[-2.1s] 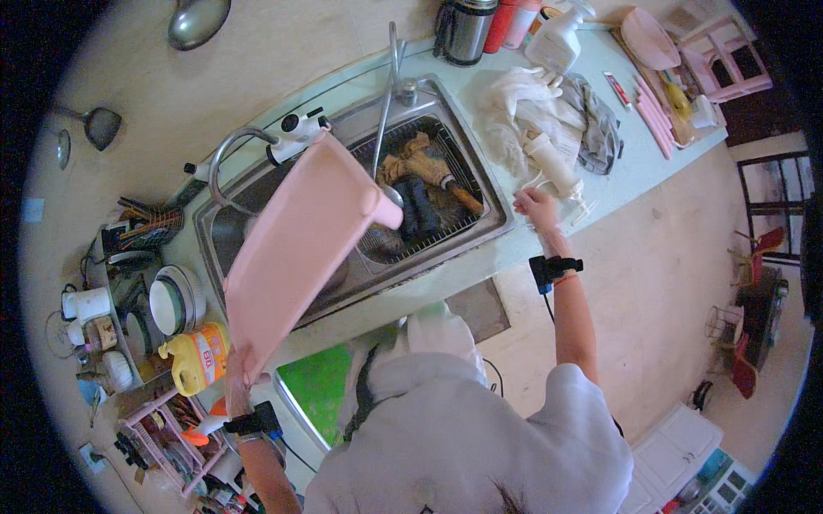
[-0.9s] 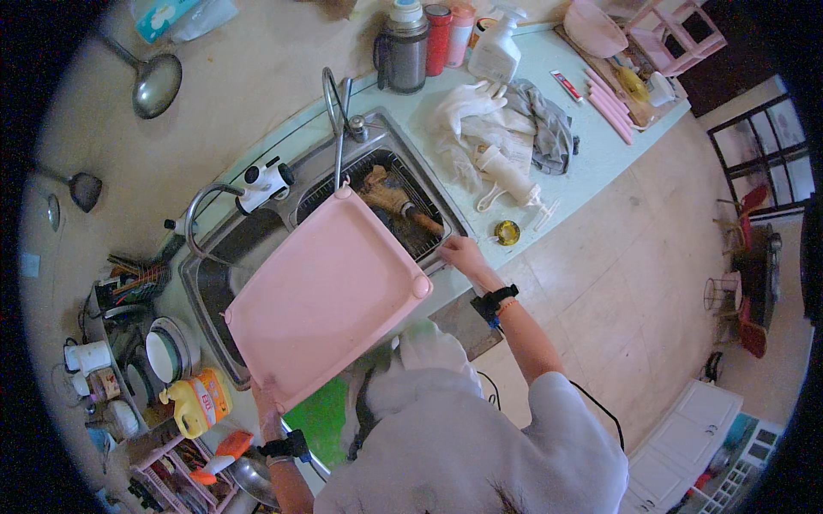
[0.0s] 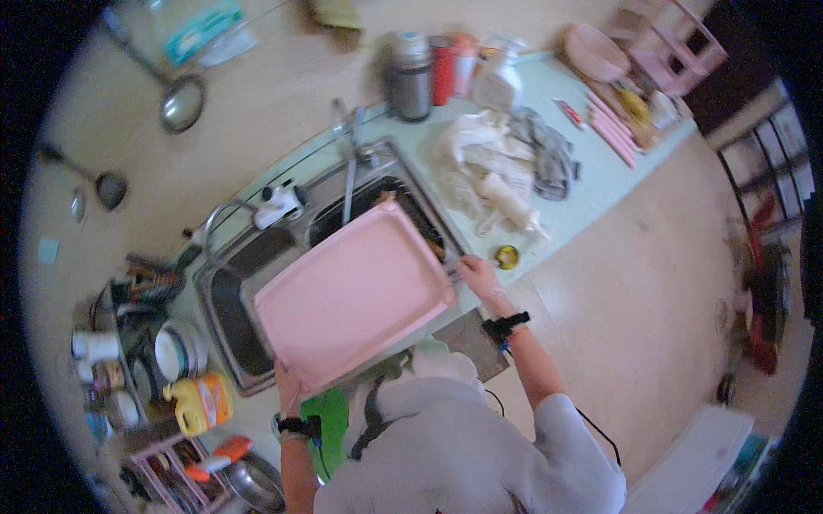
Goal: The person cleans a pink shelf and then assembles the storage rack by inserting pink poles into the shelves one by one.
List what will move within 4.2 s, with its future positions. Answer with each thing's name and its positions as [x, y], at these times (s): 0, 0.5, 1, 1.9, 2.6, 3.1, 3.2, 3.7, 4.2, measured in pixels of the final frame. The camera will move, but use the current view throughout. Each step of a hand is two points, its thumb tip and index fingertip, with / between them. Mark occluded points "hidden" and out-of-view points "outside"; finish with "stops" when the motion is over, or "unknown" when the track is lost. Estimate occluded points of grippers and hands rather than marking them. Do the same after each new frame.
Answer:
left hand: [296, 364]/[287, 354] [349, 339]/[337, 315] [330, 444]/[331, 433] [521, 445]/[517, 438] [650, 273]/[645, 270] [624, 187]/[621, 184] [618, 177]/[614, 173] [606, 197]/[601, 196] [606, 250]/[602, 248]
right hand: [459, 262]/[459, 262] [376, 290]/[367, 265] [338, 414]/[323, 396] [523, 424]/[512, 406] [650, 275]/[642, 268] [691, 256]/[691, 256] [692, 246]/[692, 247] [677, 131]/[677, 117] [681, 117]/[681, 115]

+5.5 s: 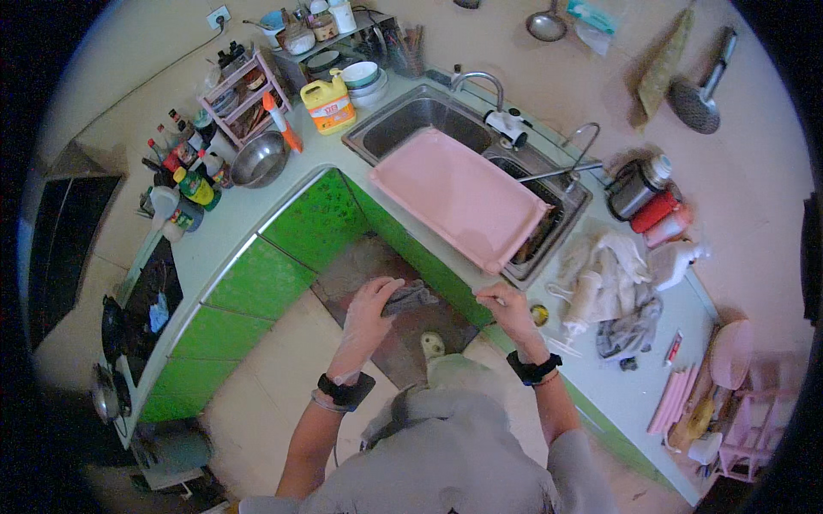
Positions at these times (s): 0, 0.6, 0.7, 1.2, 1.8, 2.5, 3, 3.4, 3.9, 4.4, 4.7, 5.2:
pink plastic shelf tray: [458, 199] [458, 199] [458, 199] [453, 195] [437, 169] [383, 81] [394, 73] [402, 87] [412, 95] stops
small dark gray cleaning cloth: [408, 298] [334, 192] [342, 188] [509, 250] [489, 219] [450, 146] [443, 135] [442, 122] [442, 115] [431, 100] [440, 55] [439, 54]
left hand: [388, 304]/[399, 276] [342, 212]/[353, 186] [350, 207]/[364, 184] [379, 179]/[382, 166] [366, 151]/[374, 146] [337, 72]/[340, 66] [362, 68]/[368, 61] [370, 83]/[376, 72] [378, 93]/[386, 78] [375, 94]/[385, 77] [371, 97]/[384, 80] [371, 100]/[385, 81]
right hand: [482, 296]/[480, 291] [338, 219]/[349, 196] [345, 213]/[360, 198] [515, 257]/[520, 260] [487, 238]/[500, 237] [455, 152]/[464, 158] [450, 139]/[462, 143] [458, 124]/[457, 123] [455, 117]/[451, 114] [445, 101]/[442, 97] [438, 62]/[450, 56] [430, 64]/[442, 54]

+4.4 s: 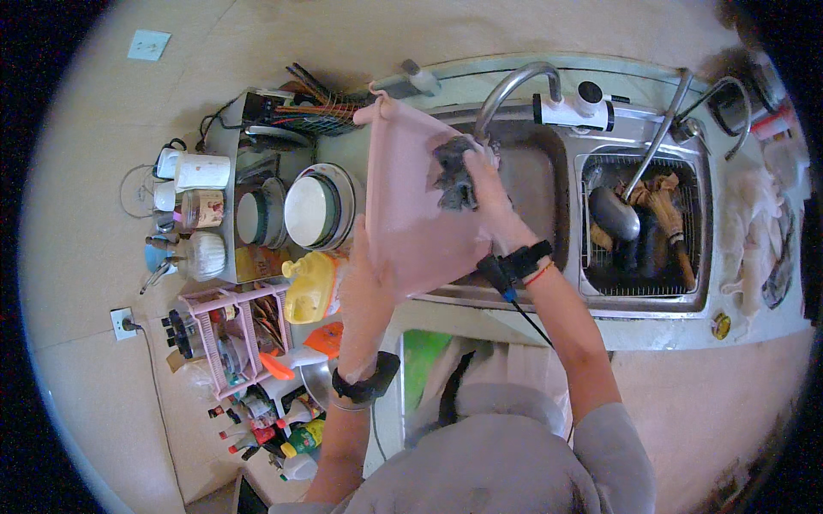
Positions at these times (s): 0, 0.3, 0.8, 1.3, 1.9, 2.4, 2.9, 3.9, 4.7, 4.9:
pink plastic shelf tray: [427, 203] [426, 205] [425, 210] [424, 197] [428, 205] [429, 212] [426, 217] [409, 209] [393, 232] [401, 238]
small dark gray cleaning cloth: [454, 171] [395, 94] [394, 98] [379, 197] [480, 170] [385, 156] [379, 119] [386, 194] [397, 269] [414, 289]
left hand: [384, 262]/[359, 216] [381, 266]/[364, 219] [387, 272]/[368, 224] [378, 268]/[357, 221] [390, 265]/[362, 218] [387, 269]/[364, 221] [392, 271]/[371, 220] [398, 263]/[375, 222] [370, 262]/[381, 235] [377, 260]/[390, 233]
right hand: [468, 147]/[451, 140] [402, 108]/[408, 76] [396, 124]/[394, 89] [394, 221]/[385, 196] [490, 149]/[474, 145] [387, 168]/[382, 141] [385, 145]/[371, 129] [380, 212]/[372, 193] [406, 284]/[393, 265] [427, 306]/[409, 292]

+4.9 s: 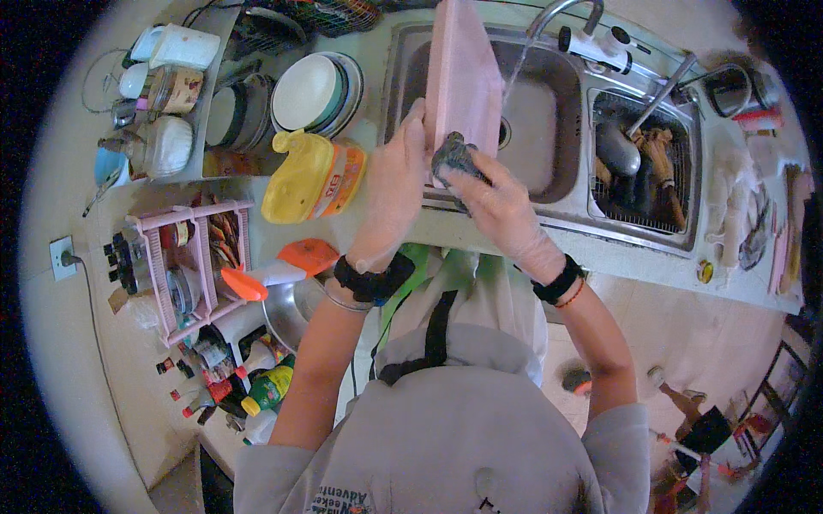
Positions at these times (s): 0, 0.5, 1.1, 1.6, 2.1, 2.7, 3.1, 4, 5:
pink plastic shelf tray: [465, 90] [455, 92] [466, 84] [461, 94] [457, 89] [462, 88] [446, 98] [428, 119] [450, 143]
small dark gray cleaning cloth: [455, 162] [518, 109] [507, 75] [428, 40] [420, 33] [414, 155] [446, 162] [512, 90] [483, 140]
left hand: [418, 121]/[422, 105] [416, 129]/[396, 93] [423, 124]/[396, 99] [402, 152]/[392, 117] [402, 153]/[389, 113] [416, 127]/[403, 123] [407, 131]/[383, 121] [370, 175]/[350, 149] [393, 206]/[381, 184]
right hand: [465, 186]/[451, 163] [515, 111]/[519, 91] [525, 60]/[520, 53] [423, 36]/[432, 21] [422, 35]/[427, 20] [422, 172]/[420, 143] [456, 165]/[452, 146] [515, 79]/[519, 66] [488, 136]/[484, 118]

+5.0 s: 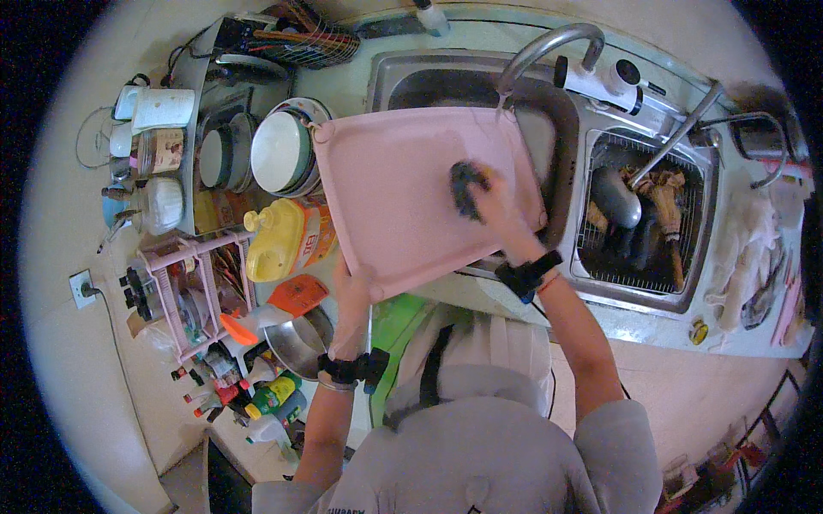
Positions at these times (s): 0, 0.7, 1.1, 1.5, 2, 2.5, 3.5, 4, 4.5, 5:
pink plastic shelf tray: [427, 197] [428, 188] [424, 191] [419, 190] [419, 192] [417, 188] [402, 189] [411, 190] [410, 188] [400, 189]
small dark gray cleaning cloth: [467, 188] [434, 163] [425, 170] [466, 152] [377, 135] [435, 130] [488, 137] [467, 158] [366, 110] [453, 136]
left hand: [365, 265]/[358, 239] [366, 239]/[348, 206] [360, 253]/[345, 222] [361, 253]/[343, 221] [356, 255]/[340, 224] [356, 254]/[340, 221] [349, 251]/[328, 229] [351, 248]/[332, 219] [349, 252]/[333, 221] [346, 244]/[323, 219]
right hand: [472, 183]/[470, 162] [438, 155]/[437, 138] [432, 189]/[425, 159] [468, 164]/[466, 142] [382, 157]/[372, 134] [437, 147]/[435, 129] [490, 146]/[490, 143] [474, 152]/[477, 140] [373, 135]/[363, 107] [459, 145]/[461, 131]

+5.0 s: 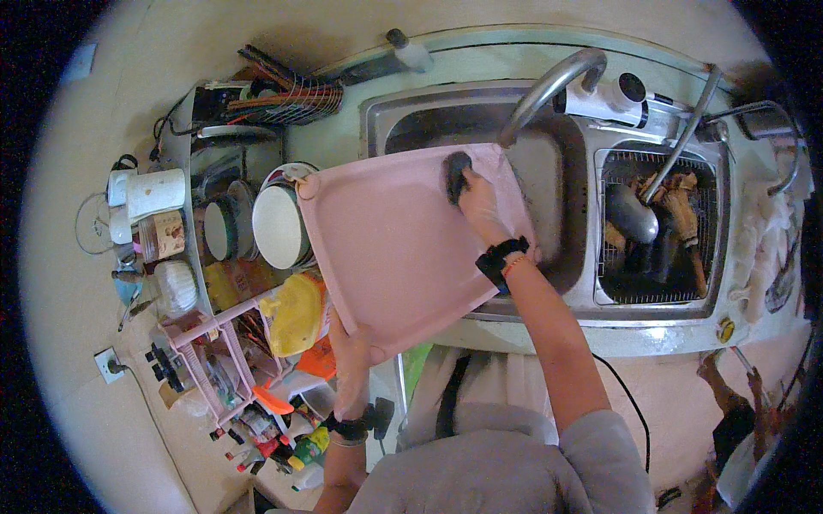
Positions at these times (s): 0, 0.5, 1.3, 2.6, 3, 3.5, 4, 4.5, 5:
pink plastic shelf tray: [411, 247] [404, 243] [348, 269] [321, 255] [332, 260] [313, 271] [325, 273] [367, 287] [419, 291]
small dark gray cleaning cloth: [457, 175] [496, 188] [504, 159] [402, 257] [445, 213] [457, 189] [505, 164] [506, 173] [537, 167]
left hand: [365, 314]/[338, 288] [359, 320]/[335, 287] [352, 385]/[327, 369] [337, 380]/[303, 362] [340, 386]/[307, 369] [331, 407]/[299, 387] [335, 405]/[301, 386] [344, 401]/[313, 379] [378, 398]/[350, 374]
right hand: [465, 184]/[464, 168] [502, 181]/[503, 164] [513, 148]/[509, 124] [412, 266]/[404, 240] [450, 226]/[447, 203] [465, 204]/[462, 179] [509, 173]/[511, 148] [503, 167]/[505, 145] [528, 167]/[520, 140]

